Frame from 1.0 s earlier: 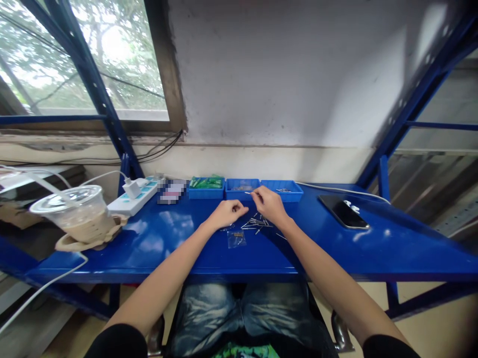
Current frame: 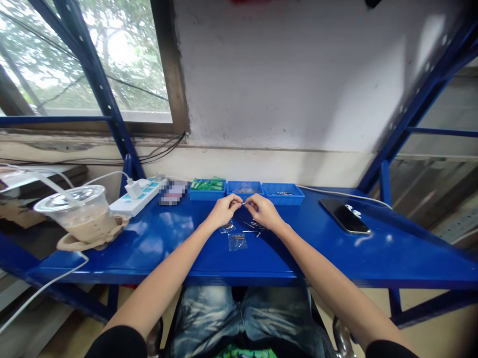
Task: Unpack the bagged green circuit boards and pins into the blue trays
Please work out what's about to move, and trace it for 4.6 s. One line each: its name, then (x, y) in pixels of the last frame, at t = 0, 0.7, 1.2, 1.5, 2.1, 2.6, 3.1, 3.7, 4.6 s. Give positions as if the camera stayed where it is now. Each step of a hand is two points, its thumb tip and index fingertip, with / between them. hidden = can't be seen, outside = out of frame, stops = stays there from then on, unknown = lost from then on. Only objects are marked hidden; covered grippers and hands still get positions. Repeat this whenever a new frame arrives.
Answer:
silver metal pin: (243, 203) (245, 203) (244, 202) (244, 201) (243, 198) (283, 190) hidden hidden hidden
silver metal pin: hidden hidden hidden hidden hidden hidden (243, 207) (243, 203) (281, 190)
left hand: (240, 204)/(243, 204) (242, 204)/(245, 202) (243, 200)/(245, 202) (243, 202)/(244, 199) (238, 197)/(240, 201) (250, 226)/(250, 224) (239, 204)/(241, 210) (240, 200)/(239, 207) (249, 225)/(250, 226)
right hand: (247, 206)/(246, 205) (246, 204)/(246, 206) (245, 203)/(245, 206) (245, 201)/(245, 205) (247, 200)/(246, 204) (284, 188)/(285, 189) (245, 207)/(244, 207) (247, 204)/(246, 201) (282, 187)/(285, 190)

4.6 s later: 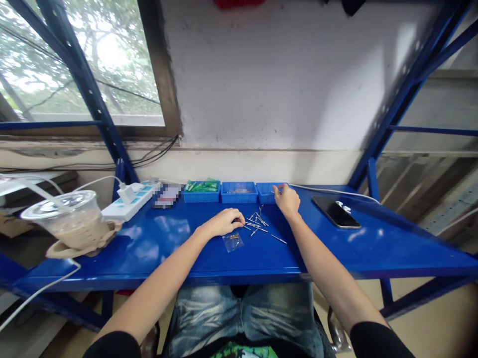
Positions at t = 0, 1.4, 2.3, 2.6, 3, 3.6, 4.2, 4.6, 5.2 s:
small clear bag of parts: (222, 228) (222, 228) (222, 229) (224, 219) (237, 205) (236, 199) (265, 171) hidden hidden
small clear bag of brass parts: (233, 241) (233, 241) (233, 241) (233, 241) (233, 241) (233, 241) (233, 242) (234, 232) (241, 197)
silver metal pin: hidden (237, 199) (275, 181) (275, 190) hidden hidden hidden hidden hidden
left hand: (243, 224)/(244, 226) (234, 200)/(234, 197) (226, 227)/(226, 220) (229, 215)/(228, 211) (241, 210)/(240, 211) (233, 200)/(232, 201) (238, 233)/(236, 224) (235, 233)/(236, 223) (237, 201)/(238, 201)
right hand: (274, 186)/(278, 189) (241, 201)/(240, 203) (279, 183)/(279, 186) (276, 187)/(277, 187) (238, 198)/(239, 197) (240, 206)/(235, 208) (261, 175)/(258, 175) (255, 187)/(254, 188) (242, 194)/(244, 189)

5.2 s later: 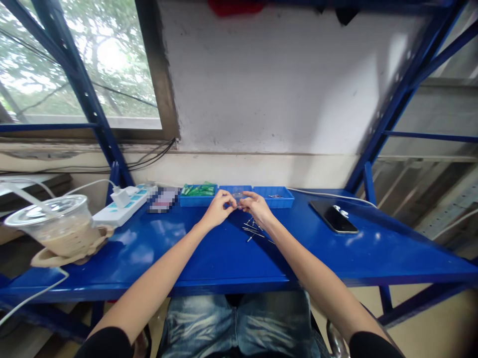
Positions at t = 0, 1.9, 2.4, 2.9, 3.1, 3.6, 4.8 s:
bunch of silver metal pins: (253, 229) (249, 226) (247, 230) (238, 228) (235, 223) (241, 230) (241, 230)
right hand: (239, 198)/(241, 193) (245, 231)/(241, 220) (241, 241)/(236, 220) (236, 229)/(234, 231) (233, 224)/(229, 225) (234, 208)/(235, 208) (237, 206)/(238, 210)

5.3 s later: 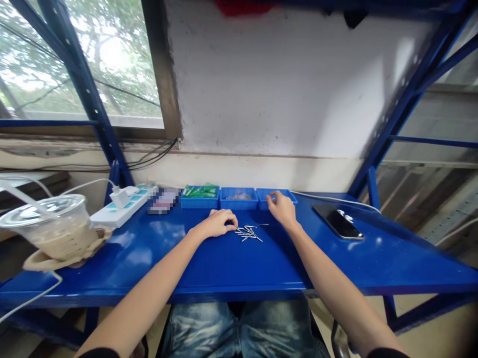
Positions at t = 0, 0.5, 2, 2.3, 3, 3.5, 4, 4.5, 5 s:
silver metal pin: hidden (237, 212) (234, 211) (235, 213) (235, 207) (268, 195) hidden hidden hidden
silver metal pin: hidden hidden hidden hidden hidden hidden (238, 209) (240, 208) (265, 197)
left hand: (235, 226)/(236, 228) (233, 208)/(232, 217) (230, 210)/(230, 215) (231, 210)/(231, 218) (231, 204)/(231, 214) (246, 234)/(246, 233) (234, 207)/(234, 214) (236, 207)/(236, 213) (235, 226)/(234, 228)
right hand: (267, 196)/(268, 196) (241, 212)/(241, 213) (238, 215)/(238, 214) (239, 213)/(239, 215) (241, 208)/(240, 211) (268, 193)/(272, 190) (242, 212)/(242, 213) (244, 208)/(243, 210) (264, 198)/(265, 196)

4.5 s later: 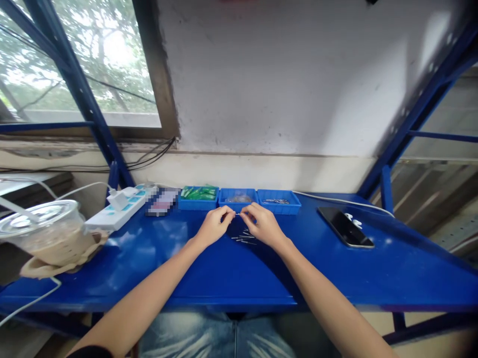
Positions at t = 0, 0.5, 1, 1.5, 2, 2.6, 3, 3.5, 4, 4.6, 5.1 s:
silver metal pin: (238, 214) (267, 201) hidden hidden hidden hidden hidden hidden hidden hidden hidden
silver metal pin: hidden (240, 235) (239, 215) (270, 199) hidden hidden hidden hidden hidden hidden hidden
silver metal pin: hidden hidden hidden hidden (235, 219) (236, 216) (271, 202) hidden hidden hidden hidden
silver metal pin: hidden hidden hidden hidden hidden hidden hidden (239, 220) (240, 215) (271, 203) hidden
left hand: (234, 213)/(235, 219) (234, 231)/(233, 233) (234, 216)/(234, 219) (241, 240)/(240, 236) (230, 215)/(231, 223) (233, 213)/(232, 220) (244, 237)/(244, 233) (234, 218)/(237, 221) (236, 216)/(236, 220) (246, 237)/(246, 235) (233, 214)/(233, 221)
right hand: (243, 215)/(242, 216) (265, 202)/(266, 200) (244, 213)/(243, 217) (270, 198)/(272, 196) (239, 221)/(238, 219) (240, 218)/(240, 218) (270, 198)/(275, 195) (241, 221)/(242, 217) (243, 216)/(243, 217) (273, 198)/(276, 194) (242, 220)/(242, 220)

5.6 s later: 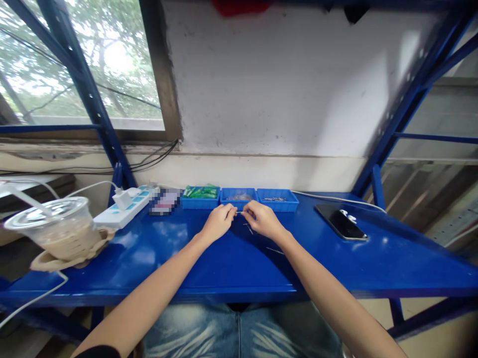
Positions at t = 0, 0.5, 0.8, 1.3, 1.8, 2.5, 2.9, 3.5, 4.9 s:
silver metal pin: (240, 212) (267, 199) hidden hidden hidden hidden hidden hidden hidden
silver metal pin: hidden (248, 222) (241, 213) (243, 208) (243, 209) (247, 199) (267, 200) hidden hidden
silver metal pin: hidden (251, 230) (251, 230) (251, 230) (251, 230) (251, 230) (250, 230) (243, 211) (257, 203)
left hand: (235, 208)/(235, 217) (243, 220)/(243, 222) (237, 210)/(238, 216) (239, 208)/(240, 213) (240, 210)/(237, 219) (243, 209)/(246, 218) (247, 227)/(247, 229) (239, 207)/(242, 212) (258, 228)/(258, 229)
right hand: (243, 213)/(244, 214) (265, 198)/(266, 197) (247, 213)/(247, 213) (248, 208)/(247, 211) (246, 209)/(246, 213) (253, 201)/(253, 204) (267, 199)/(267, 202) (247, 213)/(245, 213) (256, 204)/(256, 206)

